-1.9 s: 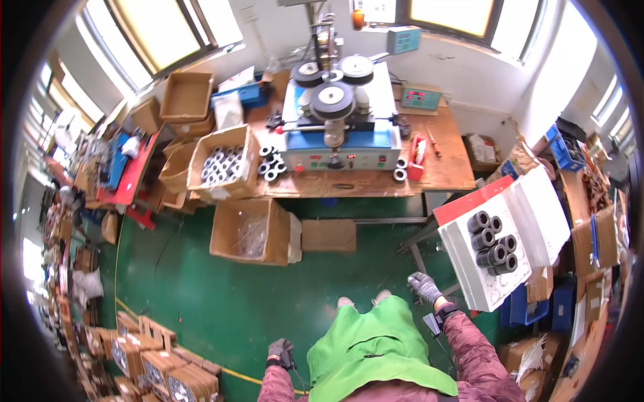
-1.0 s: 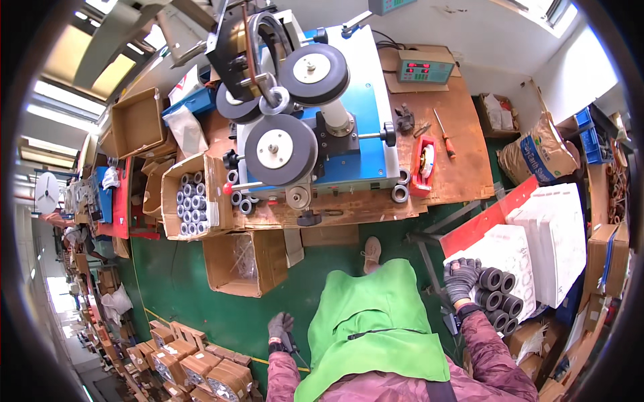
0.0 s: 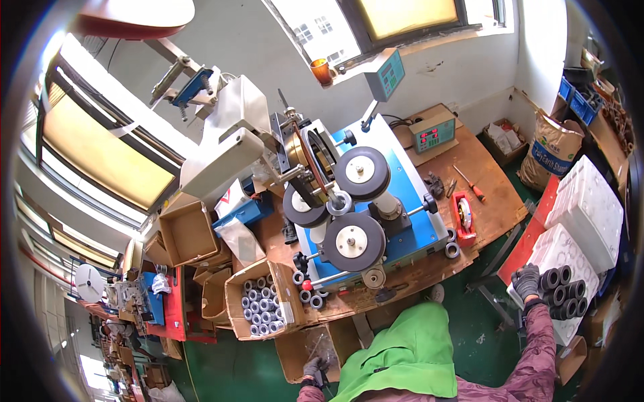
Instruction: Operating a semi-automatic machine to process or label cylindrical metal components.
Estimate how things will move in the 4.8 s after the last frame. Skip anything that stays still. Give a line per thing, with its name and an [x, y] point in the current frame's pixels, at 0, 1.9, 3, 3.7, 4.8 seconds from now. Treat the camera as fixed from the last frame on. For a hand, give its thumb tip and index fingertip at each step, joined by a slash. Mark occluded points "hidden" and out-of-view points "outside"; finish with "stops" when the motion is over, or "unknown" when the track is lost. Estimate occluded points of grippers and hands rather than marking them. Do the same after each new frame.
left hand: [318, 358]/[321, 357] [184, 344]/[183, 335] [342, 293]/[356, 290] stops

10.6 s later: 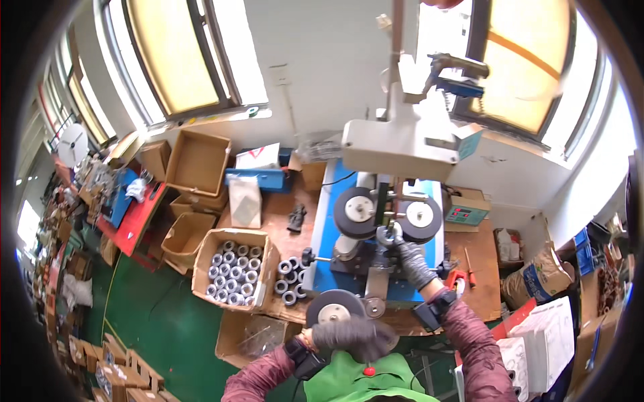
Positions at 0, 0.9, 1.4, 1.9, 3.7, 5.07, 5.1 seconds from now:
tape-wrapped silver ring core: [388, 234] [385, 262] [419, 364] hidden hidden hidden hidden
dark metal ring core: hidden hidden hidden hidden [499, 400] [393, 238] [393, 238]
translucent tape strip: hidden [490, 117] [419, 306] [388, 350] hidden [492, 139] [492, 139]
left hand: [364, 329]/[375, 335] [389, 260]/[391, 254] [414, 362]/[416, 363] [300, 332]/[299, 328] [284, 304]/[281, 301] [391, 261]/[400, 254] [394, 265]/[401, 254]
right hand: [397, 238]/[389, 253] [399, 250]/[404, 245] [416, 349]/[417, 347] [417, 358]/[413, 362] outside/[505, 398] [395, 253]/[403, 227] [395, 254]/[402, 228]

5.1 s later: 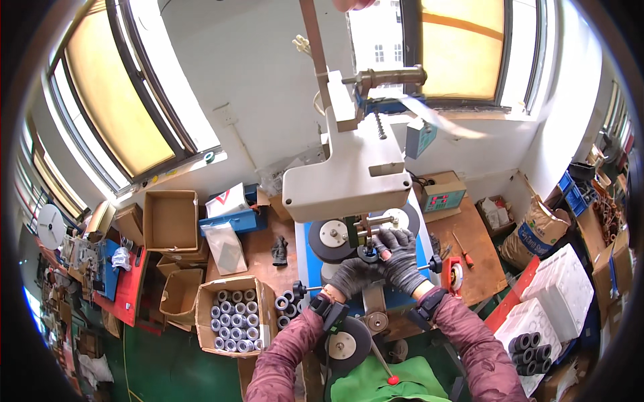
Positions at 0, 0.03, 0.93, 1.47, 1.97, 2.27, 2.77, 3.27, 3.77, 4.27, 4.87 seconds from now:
swing-arm roller with red-knob lever: [342, 344] [342, 344] [338, 331] [374, 291] stops
translucent tape strip: [443, 122] [443, 122] hidden hidden hidden hidden [386, 112] [368, 198] [358, 255] [344, 252] [349, 257]
left hand: [374, 273]/[381, 263] [378, 276]/[382, 263] [371, 374]/[379, 378] [315, 306]/[320, 316] [316, 306]/[315, 302] [318, 304]/[318, 301] [288, 307]/[292, 304] [302, 313]/[308, 303] [380, 300]/[381, 296] [365, 275]/[362, 270] [366, 284]/[364, 277]
right hand: [375, 265]/[375, 238] [375, 265]/[374, 239] [389, 257]/[375, 240] [385, 258]/[374, 244] [439, 268]/[440, 253] [473, 275]/[474, 265] [404, 158]/[401, 140] [379, 241]/[379, 234] [382, 313]/[381, 304] [389, 303]/[388, 297] [376, 277]/[375, 268]

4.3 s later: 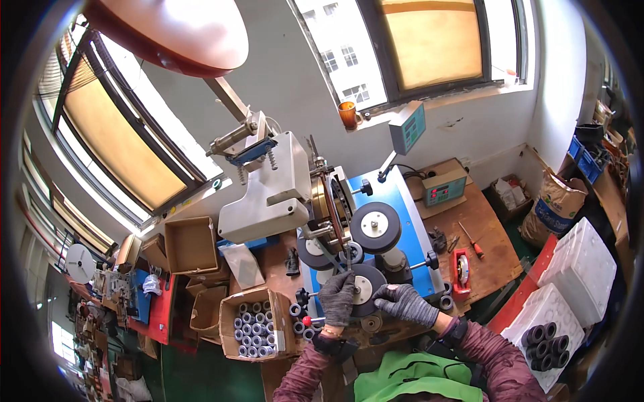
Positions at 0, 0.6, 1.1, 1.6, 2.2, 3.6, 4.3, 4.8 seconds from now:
translucent tape strip: [332, 258] [333, 260] [344, 256] [350, 258] [345, 254] [335, 268] stops
left hand: [351, 278]/[349, 274] [354, 287]/[352, 280] [354, 283]/[352, 276] [354, 283]/[352, 276] [346, 270]/[345, 265] [410, 339]/[414, 335] [320, 363]/[325, 358] outside
right hand: [377, 304]/[377, 298] [351, 281]/[352, 272] [369, 294]/[364, 268] [384, 286]/[380, 265] [364, 245]/[359, 234] [362, 234]/[357, 229] [361, 236]/[358, 229] [363, 230]/[360, 222]

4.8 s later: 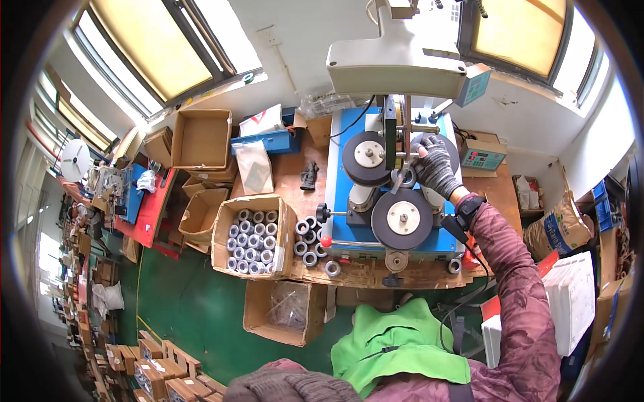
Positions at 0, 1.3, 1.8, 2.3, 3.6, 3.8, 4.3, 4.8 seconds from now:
left hand: outside [438, 272]/[439, 269] [389, 314]/[388, 307] [337, 312]/[336, 311] [436, 271]/[441, 268] [431, 270]/[436, 267] [414, 288]/[416, 288] [415, 289]/[418, 288]

